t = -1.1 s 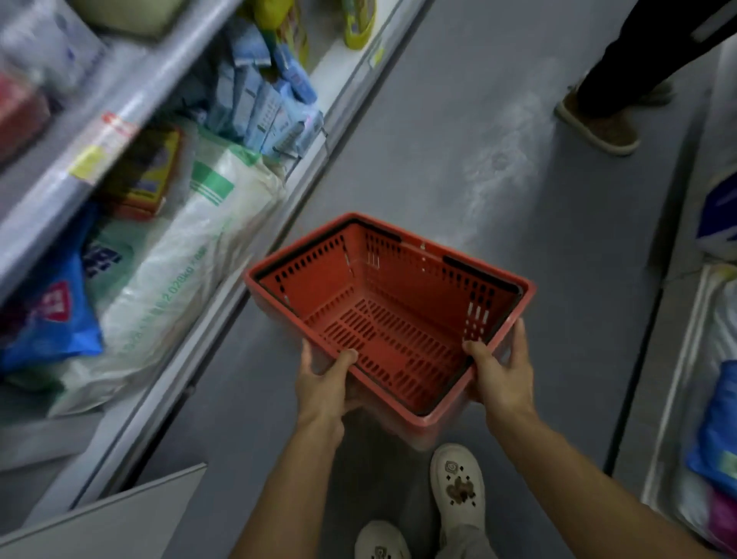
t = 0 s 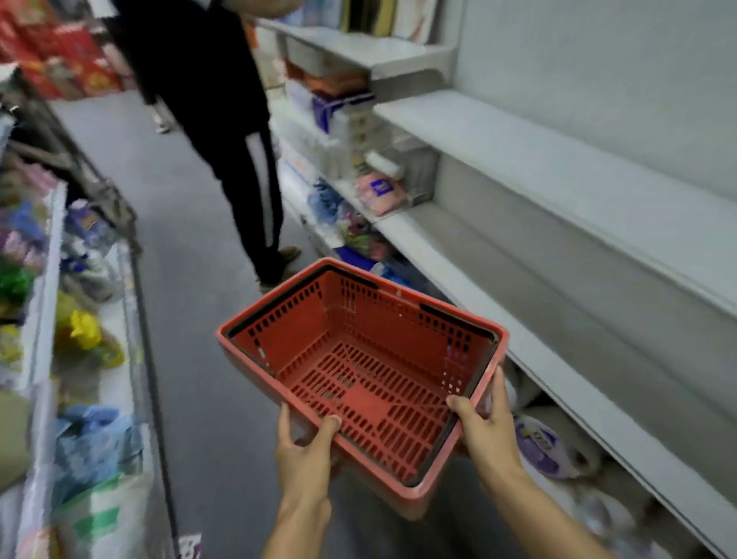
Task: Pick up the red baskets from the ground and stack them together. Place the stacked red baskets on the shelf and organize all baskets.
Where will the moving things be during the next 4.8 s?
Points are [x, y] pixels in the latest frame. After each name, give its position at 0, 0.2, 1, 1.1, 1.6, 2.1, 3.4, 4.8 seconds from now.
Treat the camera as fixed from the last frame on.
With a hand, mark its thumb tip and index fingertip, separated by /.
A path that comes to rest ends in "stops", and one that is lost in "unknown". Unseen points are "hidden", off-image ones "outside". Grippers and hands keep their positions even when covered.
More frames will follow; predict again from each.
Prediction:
stack of red shopping baskets: [366, 380] [417, 367] outside outside outside outside hidden hidden
left hand: [345, 418]/[300, 390] [411, 414]/[359, 373] unknown
right hand: [459, 402]/[497, 354] [549, 420]/[603, 370] unknown

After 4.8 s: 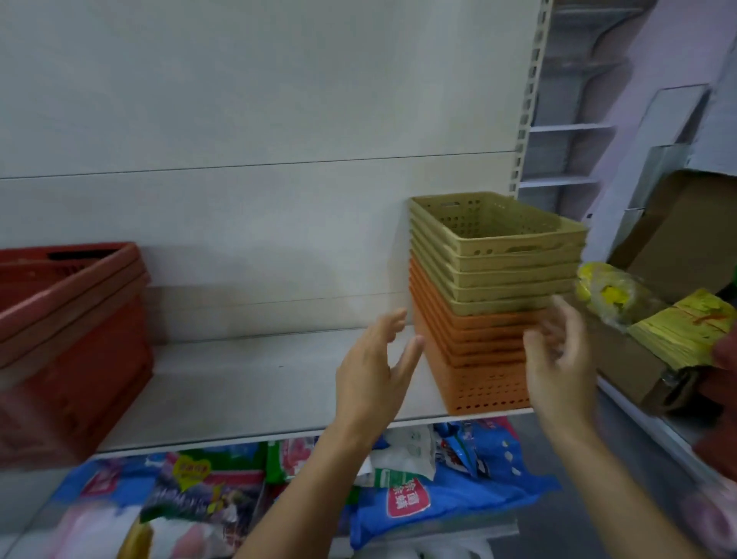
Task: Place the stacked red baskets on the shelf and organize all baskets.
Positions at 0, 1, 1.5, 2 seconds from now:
stack of red shopping baskets: [63, 346] [14, 358] [210, 333] [313, 315]
left hand: [412, 341]/[398, 309] outside [145, 374]/[108, 314] [306, 326]/[274, 287]
right hand: [516, 331]/[524, 296] outside [250, 344]/[264, 310] [465, 259]/[480, 225]

